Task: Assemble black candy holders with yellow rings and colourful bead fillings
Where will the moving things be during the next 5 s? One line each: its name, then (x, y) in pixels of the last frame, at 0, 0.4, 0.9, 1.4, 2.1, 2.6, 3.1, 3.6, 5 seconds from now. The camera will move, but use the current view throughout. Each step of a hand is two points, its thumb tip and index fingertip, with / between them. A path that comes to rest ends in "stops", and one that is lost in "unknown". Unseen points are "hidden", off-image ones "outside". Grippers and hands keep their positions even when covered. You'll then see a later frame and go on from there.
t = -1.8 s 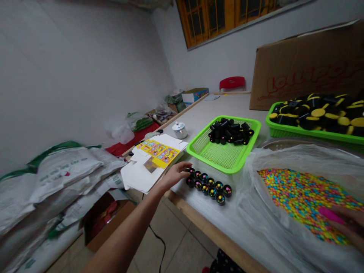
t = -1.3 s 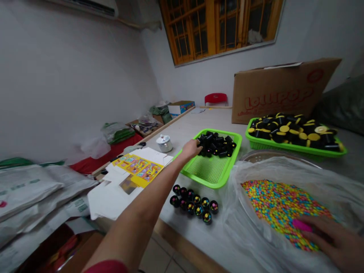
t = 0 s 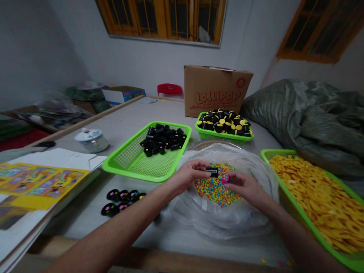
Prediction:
pink plastic scoop: (225, 181) (228, 182) (227, 180) (236, 178) (232, 190) (232, 189) (222, 189) (212, 188) (235, 185)
black candy holder: (212, 172) (220, 175) (220, 180) (219, 180) (146, 238) (155, 228) stops
black candy holder: hidden hidden hidden hidden hidden hidden hidden (163, 147) (218, 185)
left hand: (210, 177)/(211, 168) (226, 185)/(227, 175) (225, 191)/(230, 179) (220, 190)/(223, 177) (149, 244)/(151, 228) (158, 236)/(158, 222) (154, 165)/(154, 158) (164, 151)/(162, 148) (219, 191)/(225, 185)
right hand: (224, 186)/(223, 181) (229, 186)/(226, 181) (236, 181)/(226, 175) (237, 184)/(235, 177) (233, 194)/(234, 189) (233, 194)/(233, 189) unknown

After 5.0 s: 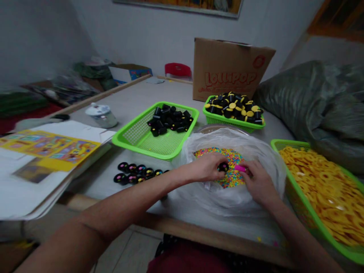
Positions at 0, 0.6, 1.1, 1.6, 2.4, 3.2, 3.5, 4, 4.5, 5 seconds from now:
pink plastic scoop: (241, 168) (239, 174) (237, 174) (227, 171) (235, 166) (236, 170) (232, 175) (238, 154) (235, 172) (233, 174)
black candy holder: (224, 167) (149, 202) (153, 197) stops
black candy holder: hidden hidden hidden hidden (224, 167) (219, 161) (209, 164) (205, 161) (145, 174) (141, 198)
left hand: (225, 172)/(231, 168) (150, 206)/(154, 193) (144, 152)/(146, 148) unknown
right hand: (244, 171)/(240, 167) (239, 174)/(238, 173) (235, 175)/(233, 171) (230, 171)/(225, 171) (234, 169)/(231, 164) (238, 172)/(236, 168) (233, 176)/(231, 175) (240, 156)/(238, 151) (237, 172)/(236, 168) (232, 177)/(232, 172)

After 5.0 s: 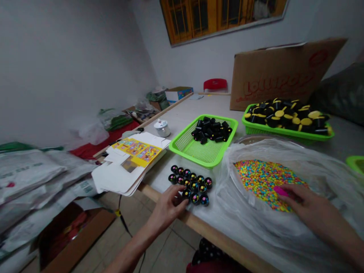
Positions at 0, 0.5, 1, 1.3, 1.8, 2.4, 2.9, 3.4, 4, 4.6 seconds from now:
pink plastic scoop: (281, 191) (282, 181) (267, 180) (258, 179) (284, 186) (290, 185) (288, 195) (287, 194) (279, 188) (265, 180)
black candy holder: hidden hidden (213, 131) (224, 133) (271, 184) (275, 185) (186, 170) (181, 189) stops
black candy holder: hidden hidden hidden hidden hidden hidden hidden hidden (212, 135) (225, 140)
left hand: (186, 197)/(187, 189) (212, 134)/(214, 128) (214, 134)/(214, 131) (225, 137)/(224, 130) (274, 192)/(280, 189) (278, 194)/(281, 189) (194, 176)/(196, 167) (179, 193)/(183, 184) (213, 141)/(209, 138) (230, 146)/(229, 138)
right hand: (280, 194)/(279, 188) (284, 183)/(277, 179) (268, 187)/(262, 186) (258, 184)/(256, 178) (286, 189)/(283, 183) (297, 190)/(285, 182) (287, 196)/(287, 193) (285, 195)/(286, 192) (282, 188)/(276, 188) (264, 185)/(263, 178)

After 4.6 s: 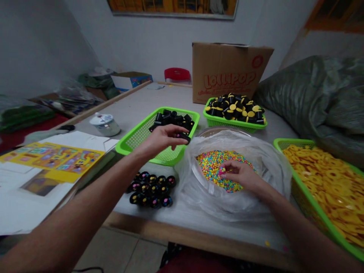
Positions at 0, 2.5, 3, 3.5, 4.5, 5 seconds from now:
pink plastic scoop: (222, 171) hidden hidden (268, 164) (228, 170) (231, 168)
black candy holder: (184, 138) (122, 197) stops
black candy holder: hidden (180, 141) (187, 134) (205, 146) (213, 160) (224, 169)
left hand: (188, 144)/(188, 135) (174, 146)/(177, 140) (183, 141)/(185, 139) (207, 154)/(208, 142) (217, 168)/(219, 159) (226, 177)/(231, 169)

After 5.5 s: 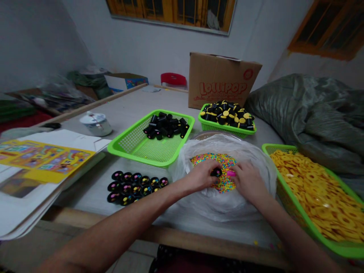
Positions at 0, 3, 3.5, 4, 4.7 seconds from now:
pink plastic scoop: (231, 174) (210, 172) (222, 167) (233, 171) (228, 173)
black candy holder: (216, 172) hidden (106, 184) stops
black candy holder: hidden (157, 130) (208, 161) (223, 173) (222, 173)
left hand: (216, 179)/(222, 171) (159, 136)/(157, 134) (213, 167)/(215, 161) (226, 179)/(228, 172) (225, 180)/(227, 175)
right hand: (232, 174)/(229, 169) (209, 177)/(208, 173) (221, 172)/(220, 166) (235, 173)/(229, 170) (237, 176)/(226, 169)

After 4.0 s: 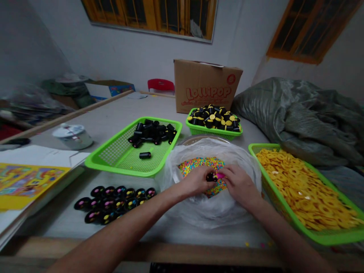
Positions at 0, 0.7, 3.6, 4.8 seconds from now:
pink plastic scoop: (221, 175) (216, 177) (220, 182) (207, 178)
black candy holder: (145, 155) (145, 155) (145, 155) (180, 157)
left hand: (215, 184)/(217, 176) (214, 184)/(216, 179) (74, 205)/(79, 192) (183, 165)/(185, 157)
right hand: (223, 177)/(217, 174) (225, 180)/(214, 174) (222, 186)/(221, 181) (204, 182)/(204, 178)

